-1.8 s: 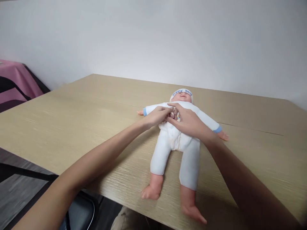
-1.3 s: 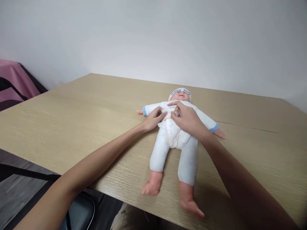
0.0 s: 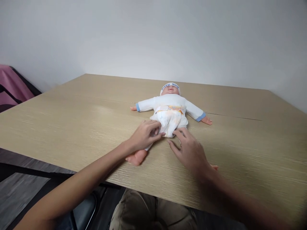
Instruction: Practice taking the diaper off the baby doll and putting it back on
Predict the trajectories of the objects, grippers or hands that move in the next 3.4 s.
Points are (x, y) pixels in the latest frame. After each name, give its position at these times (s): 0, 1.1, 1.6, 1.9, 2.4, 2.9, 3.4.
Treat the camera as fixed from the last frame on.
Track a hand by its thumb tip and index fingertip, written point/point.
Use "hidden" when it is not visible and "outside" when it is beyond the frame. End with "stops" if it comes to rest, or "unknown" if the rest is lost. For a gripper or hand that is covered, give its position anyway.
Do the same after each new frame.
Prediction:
baby doll in white outfit: (169, 112) (169, 112) (169, 112) (169, 112) (169, 112) (170, 112) outside
left hand: (165, 133)/(158, 134) (161, 129)/(155, 123) (161, 124)/(162, 125) (159, 123)/(158, 127) (153, 124)/(153, 123) (154, 108)/(150, 101) outside/(145, 217)
right hand: (171, 139)/(171, 136) (176, 132)/(178, 134) (174, 130)/(175, 134) (176, 131)/(177, 134) (185, 133)/(187, 132) (187, 109)/(189, 108) (227, 171)/(212, 157)

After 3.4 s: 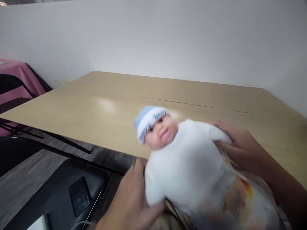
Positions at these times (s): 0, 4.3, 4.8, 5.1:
baby doll in white outfit: (211, 185) outside (170, 214) (169, 213)
right hand: (210, 137)/(201, 130) (169, 199)/(161, 183) (170, 193)/(163, 177) (170, 197)/(162, 180)

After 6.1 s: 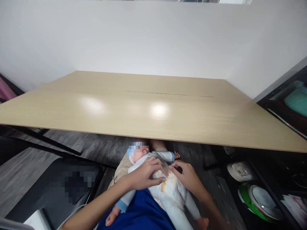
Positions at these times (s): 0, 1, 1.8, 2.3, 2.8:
baby doll in white outfit: (157, 177) (158, 174) (157, 173) (149, 167) (138, 170)
white diaper with orange print: (169, 188) (169, 184) hidden hidden (166, 168)
left hand: (167, 180)/(167, 175) (151, 199)/(149, 198) (184, 189)/(181, 177) (178, 180)/(176, 165) (155, 190)/(157, 178)
right hand: (169, 166)/(170, 170) (172, 158)/(171, 158) unknown

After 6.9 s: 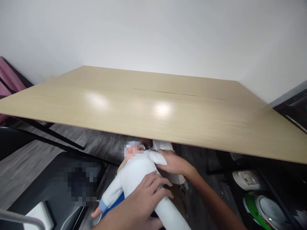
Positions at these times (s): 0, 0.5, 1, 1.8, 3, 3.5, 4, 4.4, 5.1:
baby doll in white outfit: (143, 185) (130, 208) (160, 177) (164, 118) (165, 92) (164, 86) stops
right hand: (157, 166)/(156, 156) (139, 169)/(136, 161) (185, 146)/(181, 141) (185, 111)/(189, 115) (185, 92)/(187, 88) (189, 102)/(195, 91) (191, 157)/(188, 160) (173, 158)/(177, 166) (181, 182)/(178, 168)

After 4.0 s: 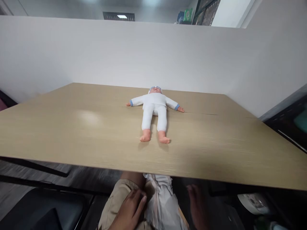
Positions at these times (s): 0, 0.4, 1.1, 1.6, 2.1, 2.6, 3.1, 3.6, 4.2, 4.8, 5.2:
baby doll in white outfit: (155, 105) (155, 105) (155, 105) (155, 105) (155, 105) (155, 105) (155, 105) (154, 105) (154, 100) (151, 97) (151, 99)
white diaper with orange print: (162, 203) (163, 203) (165, 220) (153, 198) (151, 194) (147, 187) (146, 180) (148, 166) (148, 150) (150, 123) (149, 122)
left hand: (148, 193)/(151, 200) (165, 188)/(160, 192) outside/(164, 226) (147, 203)/(144, 195) (145, 192)/(142, 188) (140, 209)/(143, 186) (139, 129)/(161, 127) (157, 132)/(164, 131) (165, 105)/(170, 97) (160, 89)/(163, 87) (160, 99)/(162, 94)
right hand: (188, 187)/(186, 188) (168, 189)/(174, 197) outside/(174, 208) (159, 205)/(162, 176) (164, 191)/(173, 178) (142, 163)/(143, 146) (143, 163)/(142, 147) (144, 163)/(143, 146) (144, 138)/(142, 128) (145, 110)/(144, 105) (156, 116)/(153, 113)

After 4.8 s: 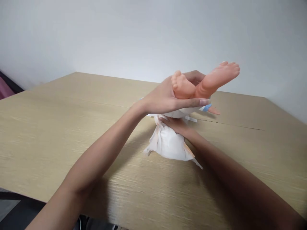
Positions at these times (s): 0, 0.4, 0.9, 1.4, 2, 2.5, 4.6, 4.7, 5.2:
baby doll in white outfit: (175, 103) (178, 109) (191, 125) (184, 121) (190, 127) stops
white diaper with orange print: (169, 139) (171, 145) (179, 161) (179, 161) (179, 161) (180, 158) (179, 130) (176, 130) (176, 134)
left hand: (214, 100)/(212, 94) (206, 119)/(205, 106) (181, 152)/(191, 136) (145, 147)/(159, 142) (160, 165)/(160, 142) (157, 145)/(159, 141) (165, 107)/(157, 116) unknown
right hand: (160, 117)/(159, 109) (180, 132)/(174, 125) (190, 144)/(182, 124) (198, 151)/(187, 150) (184, 148)/(173, 138) (189, 160)/(191, 160) (198, 120)/(199, 123) (201, 124)/(202, 128) (194, 132)/(201, 134)

